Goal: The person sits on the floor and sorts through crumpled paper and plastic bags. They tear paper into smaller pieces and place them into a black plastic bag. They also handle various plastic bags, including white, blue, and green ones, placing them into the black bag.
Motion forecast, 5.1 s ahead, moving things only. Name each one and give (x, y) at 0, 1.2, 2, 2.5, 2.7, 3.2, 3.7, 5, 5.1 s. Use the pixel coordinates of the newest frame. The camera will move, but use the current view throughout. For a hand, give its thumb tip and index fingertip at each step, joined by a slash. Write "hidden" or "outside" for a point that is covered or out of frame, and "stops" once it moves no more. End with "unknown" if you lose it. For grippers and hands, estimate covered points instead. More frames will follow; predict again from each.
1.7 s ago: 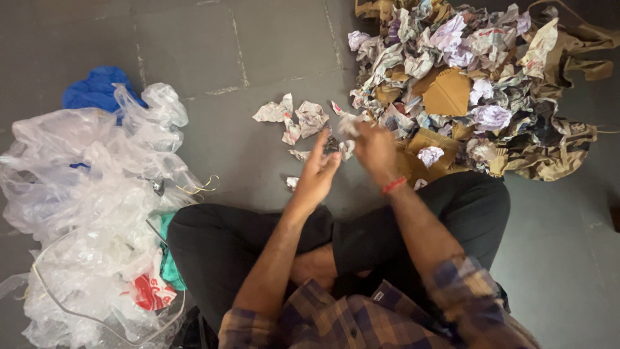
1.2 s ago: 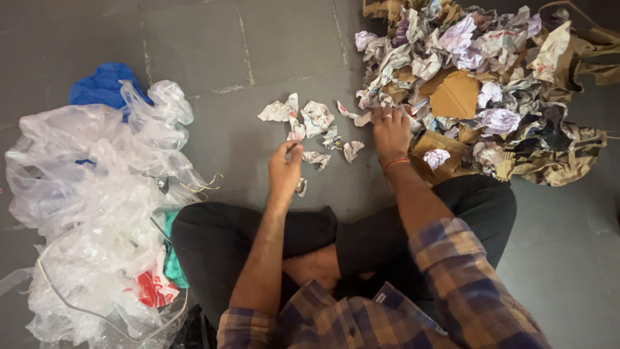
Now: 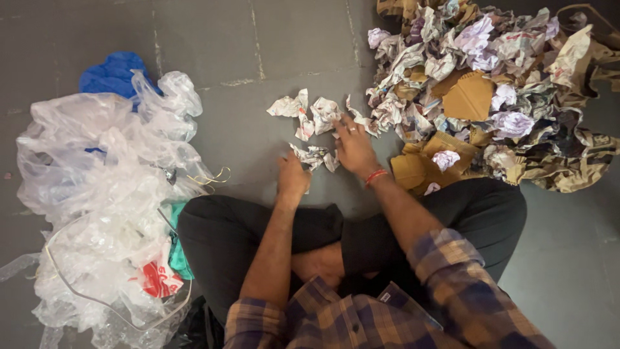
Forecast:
bunch of small newspaper scraps: (316, 156) (317, 175) (316, 177) (345, 141) (347, 142) (303, 142) (314, 139) (346, 138) (358, 134)
left hand: (309, 172)/(295, 155) (309, 145)/(300, 156) (298, 142)/(307, 150) (340, 154)/(324, 122) (349, 159)/(339, 122) (293, 130)/(303, 128) (302, 139)/(309, 119) (335, 146)/(342, 141) (338, 149)/(348, 141)
right hand: (338, 143)/(334, 124) (317, 166)/(317, 144) (325, 191)/(315, 175) (343, 139)/(340, 133) (344, 139)/(334, 133) (343, 189)/(348, 181) (338, 158)/(338, 156) (344, 150)/(348, 136) (356, 140)/(356, 135)

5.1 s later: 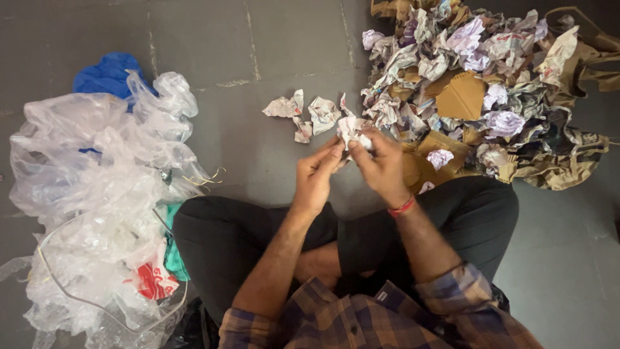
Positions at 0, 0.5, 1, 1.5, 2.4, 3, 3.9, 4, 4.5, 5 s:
bunch of small newspaper scraps: (353, 136) (355, 141) (326, 146) (320, 153) hidden hidden hidden hidden hidden hidden
crumpled white newspaper scrap: (324, 113) (324, 113) (324, 113) (324, 113) (324, 113) (317, 112) (311, 152) (316, 148) (332, 149) (318, 150)
left hand: (335, 151)/(344, 143) (348, 164)/(346, 138) (319, 152)/(323, 140) (314, 149)/(324, 141) (299, 146)/(305, 139) (289, 145)/(290, 142) (299, 145)/(295, 135) (307, 143)/(307, 134) (322, 151)/(325, 143) (322, 166)/(323, 149)
right hand: (352, 142)/(352, 137) (358, 141)/(352, 142) (336, 160)/(339, 138) (330, 160)/(321, 134) (391, 115)/(389, 87) (322, 149)/(319, 121) (322, 148)/(318, 144) (329, 140)/(323, 132) (346, 146)/(341, 140) (402, 95)/(402, 91)

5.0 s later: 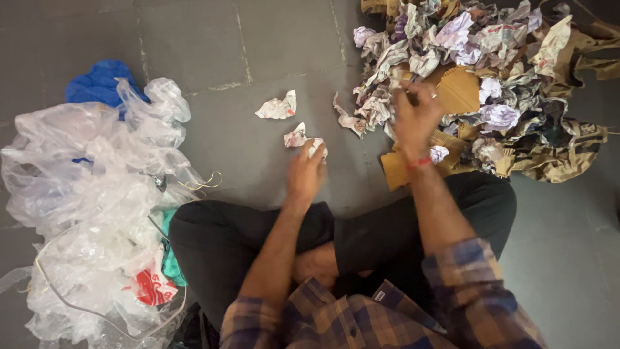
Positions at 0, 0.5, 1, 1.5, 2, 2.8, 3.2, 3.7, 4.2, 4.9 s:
crumpled white newspaper scrap: (317, 148) (324, 146) (314, 142) (315, 147) (350, 107) hidden hidden hidden hidden hidden
small newspaper scrap with red print: (295, 136) (295, 136) (295, 136) (295, 136) (295, 136) (305, 149) (315, 151) (327, 150) (333, 140) hidden
left hand: (322, 164)/(322, 147) (324, 160)/(325, 154) (318, 146)/(313, 141) (317, 153)/(316, 151) (315, 150)/(313, 138) (300, 162)/(301, 152) (311, 153)/(307, 141) (319, 148)/(322, 142) (316, 147)/(315, 139) (291, 136)/(286, 128)
right hand: (400, 90)/(400, 86) (410, 90)/(415, 77) (326, 152)/(322, 137) (329, 150)/(323, 139) (369, 109)/(371, 102) (391, 100)/(386, 82) (342, 132)/(342, 122) (335, 144)/(330, 140) (338, 133)/(338, 126) (421, 88)/(421, 82)

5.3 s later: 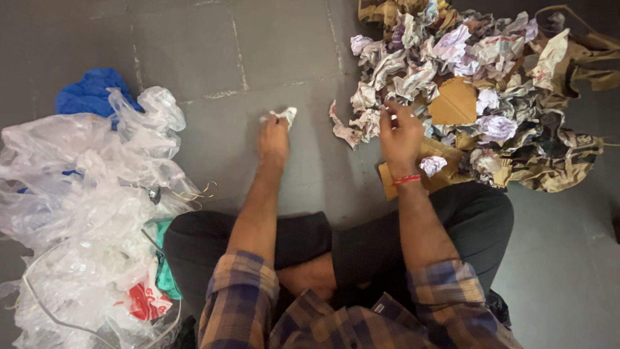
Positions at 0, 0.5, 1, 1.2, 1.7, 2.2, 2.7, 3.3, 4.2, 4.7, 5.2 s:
triangular newspaper scrap: (282, 116) (337, 163) (331, 148) (335, 164) (326, 158) (341, 161) (338, 157) (331, 166) hidden hidden hidden
left hand: (286, 128)/(285, 118) (319, 144)/(323, 141) (328, 151)/(323, 142) (332, 154)/(327, 141) (321, 149)/(319, 147) (331, 153)/(336, 156) (334, 156)/(332, 150) (317, 151)/(324, 160) (301, 150)/(304, 148) (183, 261)/(174, 256) (84, 298)/(69, 326)
right hand: (384, 111)/(389, 103) (341, 153)/(332, 140) (340, 157)/(333, 138) (339, 159)/(334, 149) (333, 169)/(325, 151) (341, 162)/(334, 147) (340, 157)/(337, 153) (324, 165)/(327, 152) (379, 107)/(388, 86) (434, 179)/(441, 152) (530, 156)/(540, 92)

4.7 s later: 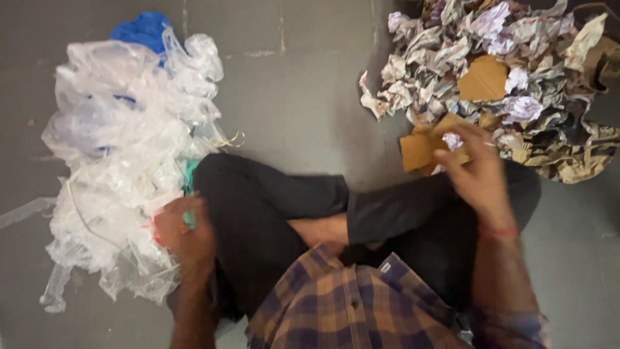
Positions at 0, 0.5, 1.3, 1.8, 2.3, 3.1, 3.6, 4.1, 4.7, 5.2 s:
pile of white, blue and green plastic bags: (132, 150) (132, 150) (142, 145) (214, 87) (294, 88) (284, 83) (279, 77) (304, 98) stops
black plastic garbage bag: (218, 305) (218, 305) (218, 305) (218, 305) (218, 305) (218, 305) (218, 305) (190, 294) (160, 133) (326, 50)
left hand: (187, 202)/(179, 197) (91, 231)/(73, 258) (114, 228)/(109, 223) (202, 129)/(189, 120) (282, 132)/(264, 126) (177, 94)/(145, 76) (193, 81)/(182, 76) (176, 311)/(162, 321) (102, 162)/(116, 134) (232, 69)/(211, 54)
right hand: (439, 153)/(449, 128) (534, 120)/(554, 60) (141, 83)/(138, 48) (224, 85)/(225, 64) (333, 100)/(336, 91) outside (384, 93)/(381, 70) (357, 102)/(349, 74) (335, 110)/(330, 69) (389, 46)/(389, 31)

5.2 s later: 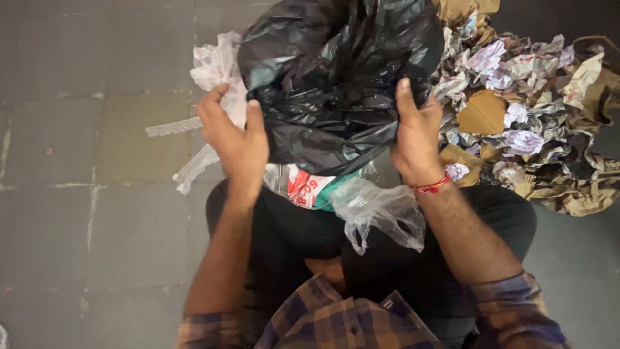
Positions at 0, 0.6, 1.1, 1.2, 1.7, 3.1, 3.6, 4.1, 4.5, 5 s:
black plastic garbage bag: (339, 85) (315, 86) (322, 88) (342, 84) (348, 41) (464, 66) (435, 47) (269, 42) (130, 88) (191, 123)
left hand: (253, 104)/(235, 91) (287, 102)/(292, 83) (254, 70)/(240, 60) (325, 107)/(259, 60) (224, 43)/(176, 24) outside (264, 39)/(253, 39) (147, 90)/(128, 95) (94, 102)/(66, 109) (98, 77)/(92, 71)
right hand: (397, 81)/(397, 68) (389, 103)/(408, 69) (399, 59)/(395, 57) (406, 24)/(406, 33) (476, 82)/(475, 70) unknown

